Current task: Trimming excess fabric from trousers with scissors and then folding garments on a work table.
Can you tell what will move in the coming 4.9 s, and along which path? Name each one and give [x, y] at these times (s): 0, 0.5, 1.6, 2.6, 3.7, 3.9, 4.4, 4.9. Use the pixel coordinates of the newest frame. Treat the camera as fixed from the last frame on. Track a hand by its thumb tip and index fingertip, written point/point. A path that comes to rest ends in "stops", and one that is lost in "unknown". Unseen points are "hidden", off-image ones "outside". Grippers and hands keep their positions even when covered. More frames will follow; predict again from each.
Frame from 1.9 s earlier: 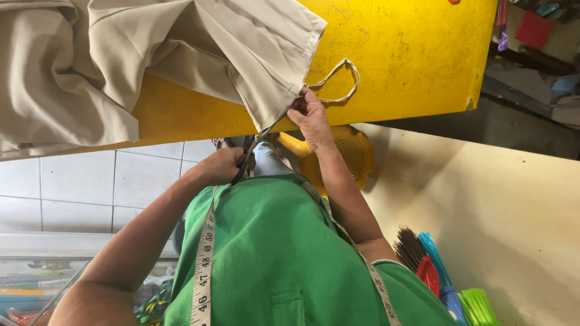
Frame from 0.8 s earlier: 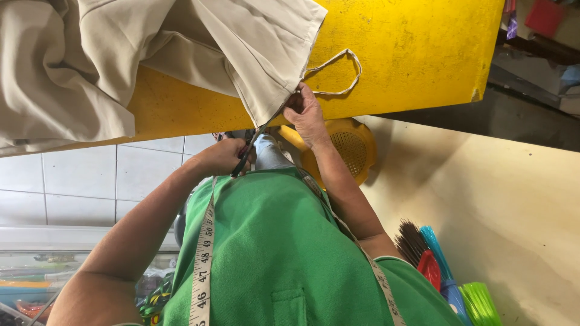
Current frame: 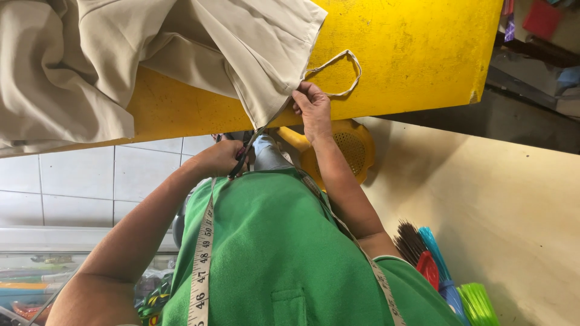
light beige trousers: [136, 59] [130, 53] [130, 44] [127, 38] [100, 19] stops
scissors with pink and black handles: [248, 147] [253, 144] [261, 135] [261, 130] [257, 134] [254, 139] [256, 94] [342, 22]
thin beige fabric strip: [339, 75] [337, 74] [338, 75] [337, 76] [338, 76] [333, 81] [370, 73] [365, 52]
left hand: [247, 171]/[245, 166] [255, 168]/[249, 162] [261, 162]/[262, 154] [261, 160]/[264, 150] [259, 168]/[253, 158] [249, 173]/[245, 161] [236, 133]/[236, 115] [331, 58]/[321, 44]
right hand: [294, 93]/[294, 86] [290, 97]/[294, 91] [288, 100]/[292, 94] [283, 100]/[287, 96] [288, 103]/[293, 98] [307, 95]/[313, 91] [363, 73]/[380, 57] [371, 72]/[383, 59]

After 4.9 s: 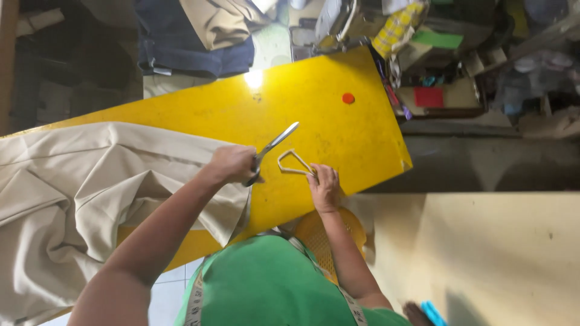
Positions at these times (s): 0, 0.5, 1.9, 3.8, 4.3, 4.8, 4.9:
light beige trousers: [91, 195] [91, 195] outside [23, 233] outside [48, 246] [85, 200]
scissors with pink and black handles: [263, 154] [292, 118] [273, 123] stops
thin beige fabric strip: [295, 163] [306, 156] hidden hidden hidden hidden [181, 182]
left hand: [259, 181]/[251, 173] [290, 137]/[285, 126] [67, 134]/[44, 106] [96, 277]/[98, 266] unknown
right hand: [306, 174]/[310, 164] [326, 159]/[324, 159] [208, 177]/[205, 158] [107, 221]/[80, 203] [143, 217]/[130, 164] [77, 181]/[72, 148] [86, 169]/[85, 137]

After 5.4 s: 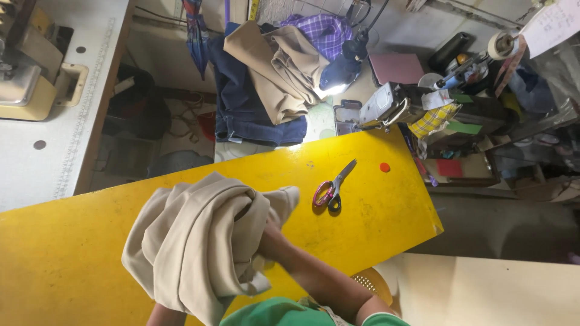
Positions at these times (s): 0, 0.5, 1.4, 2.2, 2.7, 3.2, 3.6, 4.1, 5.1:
light beige trousers: [204, 243] [243, 182] [286, 116] stops
navy blue trousers: [243, 104] [243, 104] [244, 106] [249, 96] [225, 78] [159, 185] [204, 257] [193, 250] [193, 250]
right hand: [248, 214]/[246, 190] [304, 213]/[316, 188] [292, 156]/[292, 139] [267, 95]/[268, 68] [280, 99]/[282, 103] [282, 131]/[273, 107] [282, 177]/[280, 159] [274, 151]/[280, 122] [204, 285]/[212, 251]

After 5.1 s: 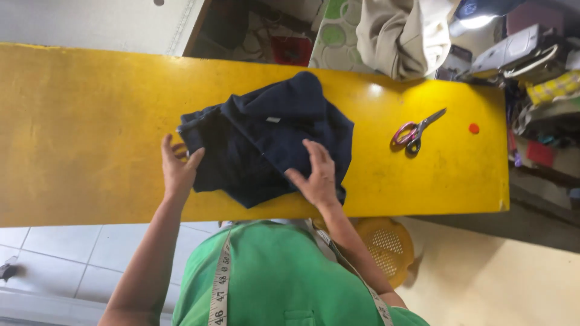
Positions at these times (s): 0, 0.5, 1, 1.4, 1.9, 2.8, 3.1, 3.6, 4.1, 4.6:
navy blue trousers: [267, 140] [267, 139] [250, 152] [249, 150] [230, 154] [262, 159] [256, 160] [256, 156] [239, 167] [232, 180]
left hand: [204, 149]/[167, 134] [216, 167]/[187, 145] [162, 162]/[135, 146] [154, 133]/[143, 124] [67, 164]/[47, 162] [159, 209]/[159, 178] [135, 202]/[114, 175] [148, 167]/[134, 151] [70, 178]/[58, 162] [57, 196]/[64, 187]
right hand: [288, 170]/[304, 141] [308, 164]/[302, 146] [346, 180]/[349, 165] [348, 170]/[352, 160] [363, 198]/[361, 179] [191, 175]/[170, 134] [171, 187]/[137, 169] [144, 207]/[138, 203] [120, 207]/[111, 194] [91, 209]/[88, 204]

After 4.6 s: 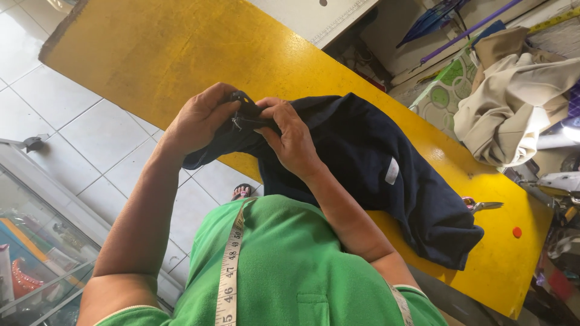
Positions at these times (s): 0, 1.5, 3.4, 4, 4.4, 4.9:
navy blue trousers: [349, 163] [278, 126] [264, 148] [279, 130] [254, 119] [240, 84]
left hand: [237, 103]/[241, 99] [170, 82]/[161, 51] unknown
right hand: [256, 126]/[256, 122] [313, 143]/[319, 123] [493, 232]/[508, 223] [327, 121]/[333, 98] [232, 53]/[236, 31] [191, 4]/outside

